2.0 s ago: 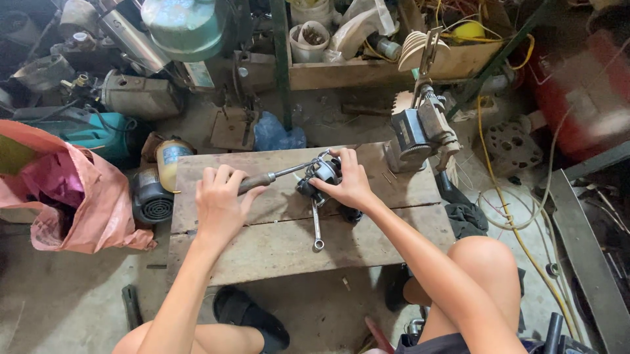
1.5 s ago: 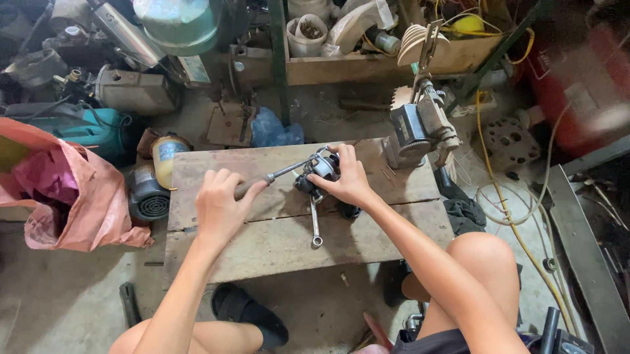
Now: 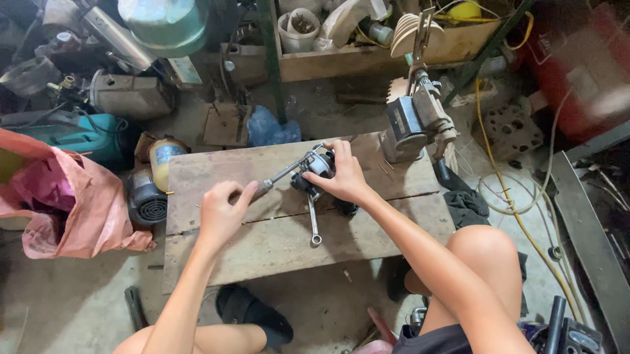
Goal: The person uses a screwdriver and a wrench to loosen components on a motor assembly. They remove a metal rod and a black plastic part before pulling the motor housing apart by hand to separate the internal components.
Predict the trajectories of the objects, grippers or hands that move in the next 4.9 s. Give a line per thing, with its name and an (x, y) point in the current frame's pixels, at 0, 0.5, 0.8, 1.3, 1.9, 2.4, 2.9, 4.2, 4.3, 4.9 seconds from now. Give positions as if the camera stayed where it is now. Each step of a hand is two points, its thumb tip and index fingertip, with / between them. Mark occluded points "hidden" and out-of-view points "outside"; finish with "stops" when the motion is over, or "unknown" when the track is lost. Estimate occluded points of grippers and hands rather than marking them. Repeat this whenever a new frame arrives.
left hand: (257, 185)/(244, 194) (259, 187)/(242, 189) (260, 194)/(238, 196) (262, 198)/(242, 198) (256, 190)/(241, 185) (258, 188)/(241, 189) (260, 191)/(237, 187) (260, 197)/(236, 187) (256, 191)/(232, 184) (260, 192)/(235, 194)

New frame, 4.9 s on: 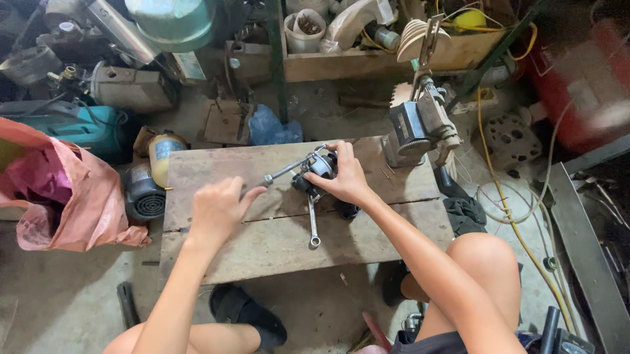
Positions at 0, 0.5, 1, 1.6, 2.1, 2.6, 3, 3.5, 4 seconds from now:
wooden-handled screwdriver: (268, 179) (266, 179) (265, 180) (266, 178) (249, 173) (277, 182) (286, 186) (297, 175) (297, 175)
left hand: (262, 191)/(237, 192) (260, 191)/(240, 191) (261, 188)/(242, 191) (265, 193)/(243, 193) (253, 185)/(228, 185) (274, 188)/(260, 197) (288, 181)/(275, 184) (313, 156)/(307, 155) (305, 166)/(301, 162)
right hand: (307, 177)/(330, 146) (307, 175)/(330, 145) (306, 176)/(325, 139) (307, 176)/(322, 144) (306, 178)/(323, 136) (307, 178)/(318, 145) stops

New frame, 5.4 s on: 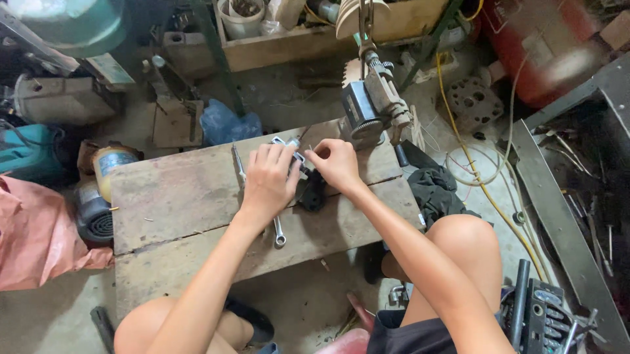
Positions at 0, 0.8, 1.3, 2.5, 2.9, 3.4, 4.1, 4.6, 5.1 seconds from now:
wooden-handled screwdriver: (242, 177) (242, 177) (242, 177) (248, 192) (254, 188) (259, 173) (253, 172) (245, 163) (244, 163)
small metal motor assembly: (288, 155) (267, 167) (290, 166) (280, 180) (282, 179) (290, 171) (291, 167) (281, 166) (279, 160)
black plastic part: (311, 194) (311, 194) (311, 194) (311, 194) (311, 194) (311, 194) (322, 204) (319, 204) (308, 205)
left hand: (298, 165)/(295, 146) (321, 175)/(323, 156) (305, 188)/(301, 157) (257, 194)/(249, 187) (264, 197)/(256, 195) (258, 172)/(263, 182) (270, 169)/(265, 177) (265, 160)/(256, 166) (271, 161)/(256, 158)
right hand: (306, 152)/(315, 153) (337, 151)/(344, 152) (311, 184)/(310, 169) (300, 188)/(293, 168) (305, 183)/(295, 166) (304, 173)/(308, 146) (301, 175)/(319, 163) (283, 177)/(299, 158) (278, 173)/(304, 160)

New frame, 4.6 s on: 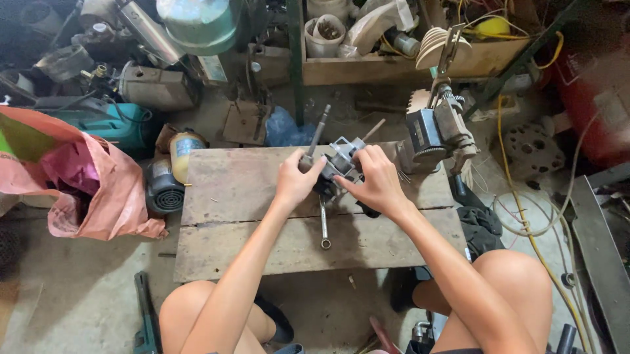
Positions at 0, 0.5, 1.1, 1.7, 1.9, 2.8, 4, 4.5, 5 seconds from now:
wooden-handled screwdriver: (308, 157) (311, 156) (316, 160) (296, 182) (299, 181) (299, 183) (301, 184) (301, 184) (304, 180)
black plastic part: (369, 207) (356, 208) (364, 197) stops
left hand: (323, 160)/(312, 164) (331, 160)/(316, 156) (306, 178)/(312, 152) (300, 194)/(285, 185) (301, 194)/(286, 184) (302, 194)/(288, 186) (301, 194)/(292, 189) (301, 194)/(291, 188) (293, 192)/(284, 184)
right hand: (338, 177)/(357, 162) (333, 173)/(358, 166) (343, 173)/(360, 159) (344, 167)/(358, 149) (343, 165)/(364, 148) (344, 169)/(355, 132) (348, 169)/(354, 132) stops

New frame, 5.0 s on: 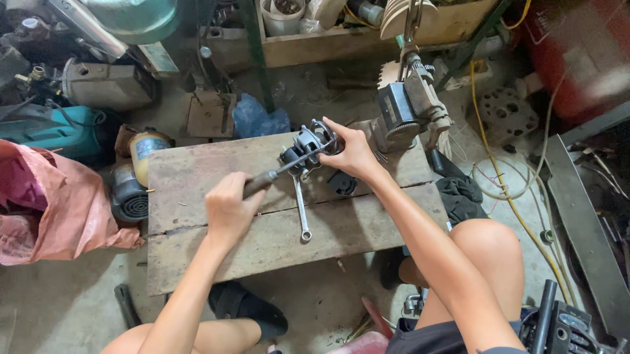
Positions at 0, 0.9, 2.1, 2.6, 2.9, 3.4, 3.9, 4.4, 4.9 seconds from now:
wooden-handled screwdriver: (272, 175) (266, 171) (281, 177) (280, 181) (284, 182) (295, 179) (287, 171) (268, 160) (270, 170)
left hand: (263, 188)/(252, 182) (259, 184)/(244, 175) (272, 195)/(254, 184) (270, 190)/(259, 198) (276, 198)/(254, 191) (298, 205)/(272, 191) (279, 181)/(262, 188) (252, 176)/(238, 163) (265, 186)/(244, 178)

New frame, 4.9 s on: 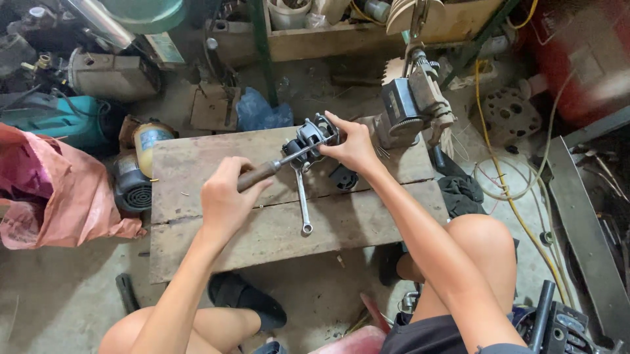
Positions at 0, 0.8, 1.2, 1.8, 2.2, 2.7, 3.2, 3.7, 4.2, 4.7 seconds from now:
left hand: (270, 180)/(250, 172) (270, 182)/(257, 189) (270, 176)/(255, 183) (276, 188)/(255, 183) (272, 180)/(248, 192) (273, 178)/(244, 184) (274, 185)/(244, 175) (272, 183)/(247, 172) (269, 192)/(242, 176) (269, 197)/(243, 183)

